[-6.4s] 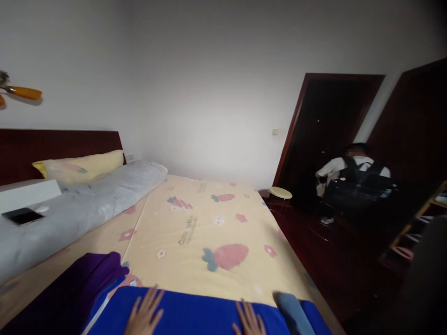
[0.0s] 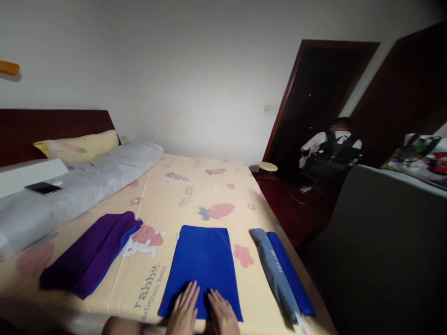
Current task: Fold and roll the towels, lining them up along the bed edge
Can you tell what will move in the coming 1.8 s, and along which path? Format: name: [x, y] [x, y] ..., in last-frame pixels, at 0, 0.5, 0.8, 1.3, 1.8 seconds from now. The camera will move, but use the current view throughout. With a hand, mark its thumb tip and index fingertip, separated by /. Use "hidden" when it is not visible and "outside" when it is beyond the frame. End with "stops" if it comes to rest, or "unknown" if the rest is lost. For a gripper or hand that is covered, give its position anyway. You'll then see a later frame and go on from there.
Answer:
blue towel: [203, 270] [203, 267] [204, 265] [203, 259] [205, 245]
left hand: [192, 307]/[199, 287] [185, 295]/[188, 277] [180, 294]/[183, 276] [192, 276]/[195, 261] [195, 245]/[198, 234]
right hand: [214, 309]/[207, 294] [215, 300]/[213, 286] [221, 293]/[220, 279] [210, 277]/[210, 262] [209, 250]/[208, 238]

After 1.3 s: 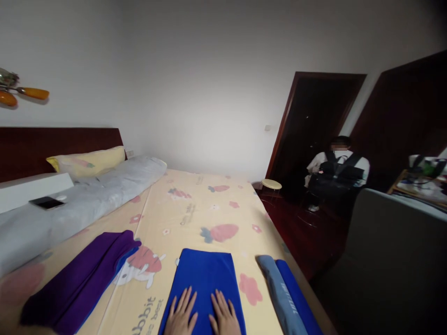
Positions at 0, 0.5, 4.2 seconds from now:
blue towel: [205, 291] [207, 273] [204, 299]
left hand: [191, 313]/[196, 293] [196, 272]/[199, 259] outside/[187, 334]
right hand: [212, 315]/[212, 295] [211, 279]/[210, 264] unknown

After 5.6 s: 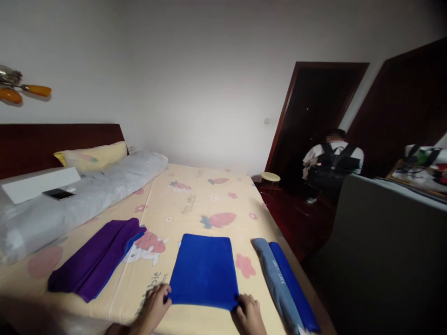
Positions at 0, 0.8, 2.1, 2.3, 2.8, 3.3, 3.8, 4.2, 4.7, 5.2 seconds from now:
left hand: [163, 299]/[170, 295] [180, 297]/[188, 285] [175, 308]/[185, 293] [173, 299]/[185, 290] [172, 299]/[178, 293] [196, 300]/[200, 292] [184, 296]/[191, 284] [180, 305]/[185, 287] [185, 300]/[188, 282] [190, 293]/[192, 277]
right hand: [240, 305]/[236, 304] [220, 299]/[215, 289] [233, 313]/[227, 298] [233, 304]/[228, 296] [237, 301]/[231, 292] [221, 307]/[213, 290] [216, 302]/[213, 288] [226, 307]/[226, 291] [222, 299]/[223, 285] [222, 290]/[223, 278]

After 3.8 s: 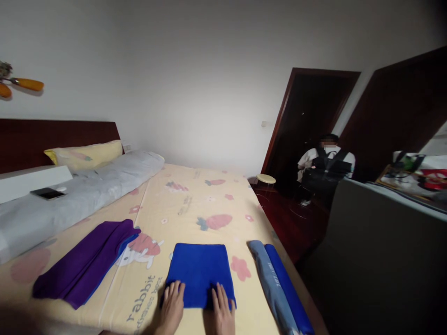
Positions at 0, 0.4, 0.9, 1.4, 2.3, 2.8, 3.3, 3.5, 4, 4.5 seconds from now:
left hand: [178, 299]/[186, 287] [175, 309]/[180, 290] [180, 304]/[183, 285] [185, 296]/[187, 280] [177, 285]/[177, 269] [163, 310]/[177, 296] [167, 294]/[175, 280] [185, 297]/[196, 283] [185, 289]/[197, 274] [191, 280]/[199, 267]
right hand: [211, 305]/[208, 291] [221, 310]/[221, 294] [217, 302]/[218, 287] [217, 293]/[218, 280] [220, 287]/[221, 273] [233, 310]/[224, 298] [228, 296]/[222, 282] [204, 300]/[200, 285] [205, 293]/[203, 275] [210, 278]/[207, 265]

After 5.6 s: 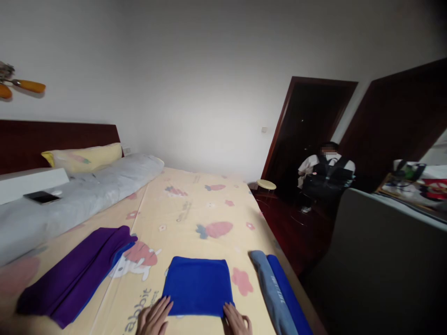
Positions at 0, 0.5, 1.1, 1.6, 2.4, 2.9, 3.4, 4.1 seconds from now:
blue towel: [198, 287] [197, 294] [197, 293] [200, 289] [201, 289] [197, 291] [197, 304] [197, 297]
left hand: [161, 319]/[175, 302] [161, 309]/[170, 297] [175, 316]/[181, 295] [183, 288]/[180, 271] [182, 280]/[183, 267] [166, 316]/[178, 297] [159, 322]/[169, 309] [186, 306]/[190, 287]
right hand: [230, 318]/[221, 304] [233, 314]/[227, 301] [211, 314]/[211, 297] [215, 287]/[218, 274] [219, 279]/[222, 268] unknown

